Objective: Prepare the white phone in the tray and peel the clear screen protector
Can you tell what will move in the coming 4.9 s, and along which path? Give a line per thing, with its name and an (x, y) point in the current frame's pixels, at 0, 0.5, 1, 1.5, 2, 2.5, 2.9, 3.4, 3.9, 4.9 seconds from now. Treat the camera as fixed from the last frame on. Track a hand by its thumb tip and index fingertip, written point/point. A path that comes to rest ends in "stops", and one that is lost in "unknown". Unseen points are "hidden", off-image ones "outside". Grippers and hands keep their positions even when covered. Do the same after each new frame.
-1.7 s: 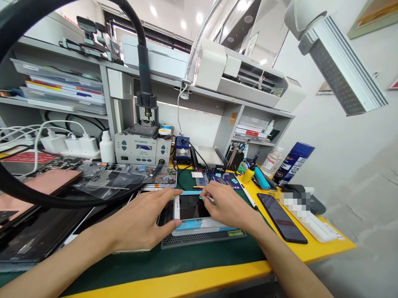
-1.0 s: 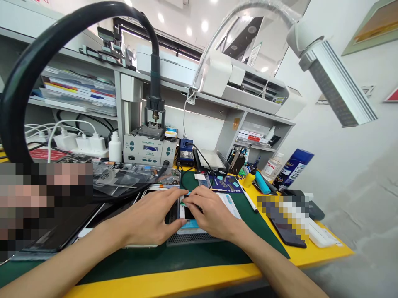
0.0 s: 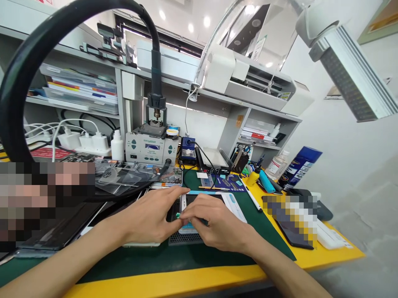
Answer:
small green and white wipe: (178, 215) (202, 214) (224, 212) (224, 201) (219, 195) (206, 195) (194, 199) (183, 200) (183, 205) (181, 216)
right hand: (193, 217)/(179, 222) (210, 212)/(200, 216) (235, 209)/(226, 213) (235, 200)/(226, 202) (227, 196)/(218, 196) (213, 194)/(205, 195) (199, 197)/(192, 197) (193, 205)/(182, 206) (187, 212)/(177, 204) (195, 224)/(185, 226)

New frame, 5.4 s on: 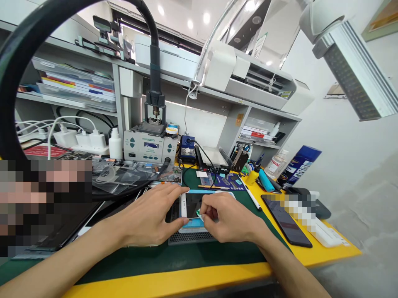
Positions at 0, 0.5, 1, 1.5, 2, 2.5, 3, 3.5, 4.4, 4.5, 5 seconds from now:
small green and white wipe: (199, 214) (221, 208) (228, 203) (221, 194) (212, 193) (197, 196) (186, 199) (178, 202) (177, 211) (177, 212) (177, 217)
right hand: (209, 219)/(208, 221) (232, 211)/(232, 211) (239, 206)/(237, 205) (230, 198)/(228, 199) (219, 193)/(217, 197) (206, 196)/(198, 198) (198, 212)/(187, 205) (193, 217)/(179, 207) (192, 225)/(174, 222) (192, 223)/(176, 220) (192, 219)/(181, 220)

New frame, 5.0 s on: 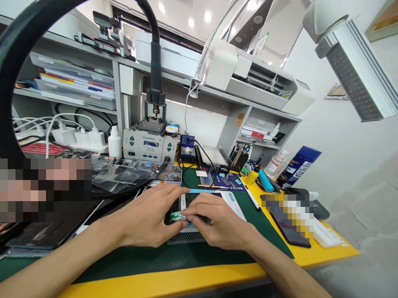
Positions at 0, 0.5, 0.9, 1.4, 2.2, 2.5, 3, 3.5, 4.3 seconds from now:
small green and white wipe: (177, 216) (185, 212) (197, 209) (213, 207) (221, 202) (218, 197) (218, 194) (218, 192) (212, 192)
right hand: (192, 218)/(181, 219) (195, 217)/(187, 219) (205, 213)/(204, 219) (223, 211)/(220, 213) (229, 207)/(225, 207) (227, 202)/(224, 201) (227, 198)/(223, 198) (227, 195)/(223, 195) (219, 193)/(216, 195)

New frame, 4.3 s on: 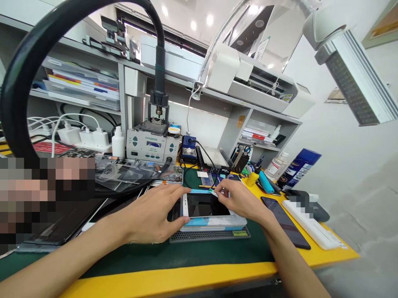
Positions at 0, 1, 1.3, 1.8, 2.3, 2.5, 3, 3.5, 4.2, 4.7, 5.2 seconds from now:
small green and white wipe: (213, 192) (193, 193) (187, 195) (184, 197) (181, 205) (181, 212) (182, 215) (189, 215) (210, 213) (227, 213) (228, 208)
right hand: (220, 193)/(217, 196) (201, 199)/(192, 198) (197, 204)/(188, 201) (193, 211)/(182, 202) (193, 216)/(181, 213) (193, 219)/(184, 222) (195, 223)/(188, 228) (199, 221)/(196, 225) (220, 215)/(220, 221) (234, 214)/(235, 216) (233, 209)/(235, 209)

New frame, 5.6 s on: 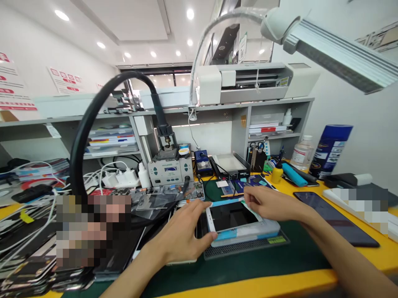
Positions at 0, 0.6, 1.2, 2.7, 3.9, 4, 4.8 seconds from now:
clear screen protector: (160, 200) (160, 200) (160, 200) (160, 200) (165, 196) (165, 195) (186, 177)
left hand: (214, 234)/(213, 203) (215, 230)/(213, 204) (215, 229)/(212, 202) (210, 227)/(210, 202) (171, 202)/(162, 194) (169, 204)/(161, 198) (203, 172)/(196, 178)
right hand: (254, 204)/(253, 206) (245, 202)/(245, 205) (228, 204)/(226, 208) (268, 200)/(267, 201) (244, 178)/(258, 191) (243, 179)/(258, 192) (235, 187)/(229, 175)

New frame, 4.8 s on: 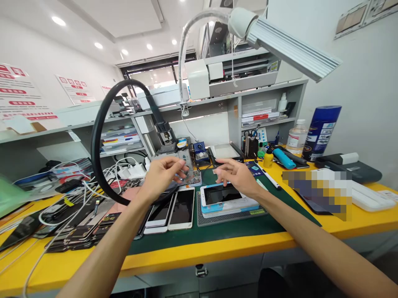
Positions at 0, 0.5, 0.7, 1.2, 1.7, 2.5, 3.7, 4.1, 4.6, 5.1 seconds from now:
clear screen protector: (180, 166) (207, 156) (207, 157) (192, 157) (191, 165) (166, 161) (180, 164) stops
left hand: (187, 161)/(185, 166) (183, 173)/(186, 177) (181, 173)/(183, 174) (190, 166)/(183, 159) (189, 171)/(183, 160) (180, 171)/(174, 173) (173, 158)/(190, 156) (168, 158)/(189, 158) (168, 158)/(190, 154) (170, 158)/(191, 155)
right hand: (217, 172)/(215, 162) (226, 161)/(227, 159) (225, 163)/(225, 161) (237, 155)/(237, 153) (231, 159)/(233, 157) (215, 164)/(217, 162) (192, 175)/(196, 175) stops

